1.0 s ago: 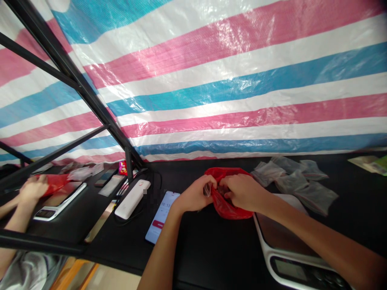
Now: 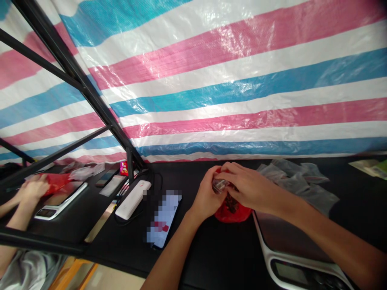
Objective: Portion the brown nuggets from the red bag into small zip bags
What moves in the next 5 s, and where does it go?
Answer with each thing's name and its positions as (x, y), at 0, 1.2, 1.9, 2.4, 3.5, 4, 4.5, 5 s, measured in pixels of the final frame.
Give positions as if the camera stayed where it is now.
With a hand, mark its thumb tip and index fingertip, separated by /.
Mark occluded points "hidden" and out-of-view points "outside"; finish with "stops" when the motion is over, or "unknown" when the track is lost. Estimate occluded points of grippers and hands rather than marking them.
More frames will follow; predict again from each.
red plastic bag: (233, 206) (233, 206) (233, 206) (236, 198) stops
small clear zip bag: (216, 187) (214, 185) (207, 184) (213, 189) (214, 184) (214, 185) (207, 181) (216, 182)
small clear plastic scoop: (222, 183) (235, 184) (231, 188) (237, 187) (224, 180) (221, 176) (233, 187) hidden
left hand: (227, 188)/(221, 168) (218, 183)/(220, 180) (210, 179)/(211, 179) (216, 188)/(216, 189) (222, 184)/(217, 172) (223, 182)/(215, 169) (215, 178)/(204, 164) (225, 186)/(210, 168)
right hand: (228, 185)/(217, 183) (243, 181)/(230, 179) (237, 189)/(228, 188) (245, 186)/(235, 186) (227, 184)/(219, 180) (225, 179)/(216, 176) (233, 184)/(225, 175) (226, 177)/(226, 180)

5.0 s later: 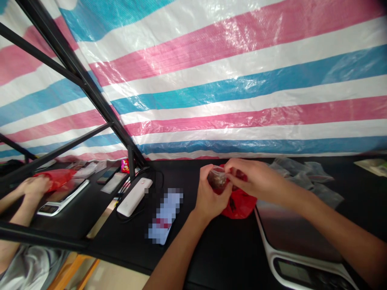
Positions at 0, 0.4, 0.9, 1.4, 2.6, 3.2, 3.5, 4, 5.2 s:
red plastic bag: (238, 201) (231, 185) (224, 180) (226, 184) (222, 188) (222, 189) (224, 188) (225, 187) (222, 182)
small clear zip bag: (218, 180) (285, 207) (286, 217) (286, 217) (238, 184) (233, 187) (241, 183) (284, 216) (283, 212)
left hand: (227, 184)/(212, 166) (245, 212)/(248, 183) (229, 187)/(230, 174) (210, 179)/(211, 169) (198, 176)/(198, 168) (198, 176)/(200, 170) (198, 176)/(199, 170) (198, 176)/(200, 171) (196, 175)/(192, 168)
right hand: (229, 176)/(228, 178) (271, 182)/(275, 189) (272, 176)/(268, 178) (274, 171)/(269, 171) (238, 187)/(231, 177) (232, 187)/(230, 186) (238, 186)/(237, 182) unknown

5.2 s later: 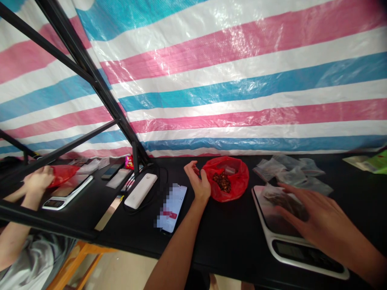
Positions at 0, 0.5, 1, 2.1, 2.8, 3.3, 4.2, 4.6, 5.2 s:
small clear zip bag: (281, 201) (242, 180) (231, 179) (283, 205) (283, 205) (276, 196) (243, 188) (245, 189) (250, 188)
left hand: (201, 170)/(198, 163) (199, 170)/(195, 163) (200, 171)/(195, 163) (231, 191)/(239, 190) (230, 188)/(235, 188) (235, 186)/(239, 187) (235, 181)/(245, 177) (236, 182)/(243, 191) (241, 183)/(240, 185)
right hand: (280, 207)/(279, 187) (240, 183)/(234, 173) (232, 181)/(220, 169) (326, 189)/(324, 181) (321, 190)/(318, 186) (266, 185)/(263, 182) (248, 180)/(246, 183) (245, 182)/(247, 187) (245, 182)/(250, 188)

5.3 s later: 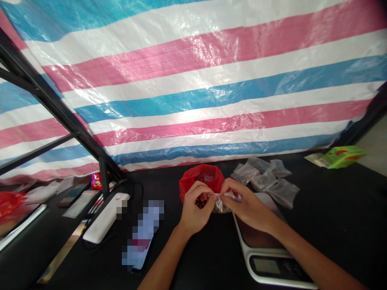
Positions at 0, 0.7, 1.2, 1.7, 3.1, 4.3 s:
red plastic bag: (202, 180) (202, 180) (198, 185) (198, 183) (203, 190) (203, 190)
small clear zip bag: (221, 204) (240, 175) (244, 175) stops
small clear zip bag: hidden (257, 166) (243, 176) (242, 166) (187, 186) (189, 189)
left hand: (216, 194)/(215, 197) (217, 200)/(219, 185) (208, 195)/(209, 189) (215, 193)/(217, 186) (187, 188)/(190, 188) (189, 192)/(187, 188)
right hand: (220, 195)/(224, 200) (244, 165)/(244, 167) (249, 179)/(238, 171) (244, 167)/(243, 160) (204, 177)/(209, 178) (210, 178)/(210, 180)

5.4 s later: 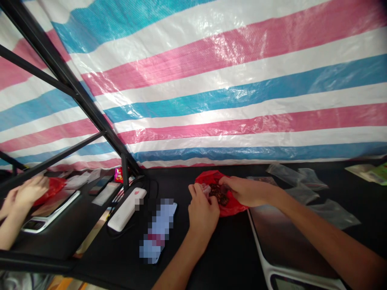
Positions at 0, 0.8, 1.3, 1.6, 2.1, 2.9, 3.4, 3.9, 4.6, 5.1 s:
small clear zip bag: (205, 190) (201, 189) (197, 188) (197, 188) (202, 185) (208, 194) (209, 195) (208, 196) (202, 190) (204, 194)
small clear plastic scoop: (223, 188) (220, 192) (217, 191) (218, 191) (220, 180) (217, 191) (213, 192) (212, 193) (217, 193) (221, 199)
left hand: (206, 196)/(205, 192) (206, 196)/(203, 189) (205, 194)/(200, 184) (206, 192)/(201, 182) (202, 192)/(204, 182) (209, 194)/(212, 190) (210, 197)/(211, 191) (211, 196)/(210, 188) (205, 188)/(204, 188) (208, 191)/(207, 191)
right hand: (233, 189)/(222, 190) (227, 194)/(217, 192) (222, 197)/(207, 182) (222, 197)/(207, 182) (223, 187)/(211, 169) (223, 194)/(205, 180) (214, 198)/(205, 190) (216, 195)/(202, 193) (222, 192)/(215, 194) (232, 201)/(222, 201)

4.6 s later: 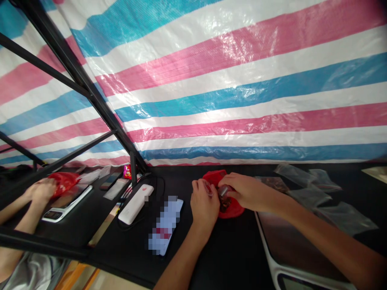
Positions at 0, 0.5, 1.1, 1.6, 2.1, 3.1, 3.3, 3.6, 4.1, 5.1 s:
small clear zip bag: (208, 188) (211, 192) (204, 187) (212, 189) (211, 190) (201, 187) (200, 187) (198, 186) (212, 190) (208, 188)
small clear plastic scoop: (224, 192) (227, 197) (226, 193) (221, 182) (215, 184) (224, 192) (222, 194) (222, 186) (217, 184) (230, 189)
left hand: (212, 186)/(211, 187) (215, 190)/(214, 189) (210, 184)/(209, 184) (217, 188)/(216, 187) (218, 187)/(216, 186) (208, 187)/(206, 185) (207, 185)/(204, 182) (204, 180)/(201, 179) (219, 188)/(215, 184) (213, 190)/(210, 186)
right hand: (229, 190)/(221, 193) (239, 200)/(228, 200) (231, 198)/(224, 195) (226, 186)/(220, 182) (226, 184)/(210, 182) (230, 197)/(224, 192) (227, 201)/(219, 194) (225, 191)/(222, 188) (226, 186)/(210, 183) (235, 192)/(232, 189)

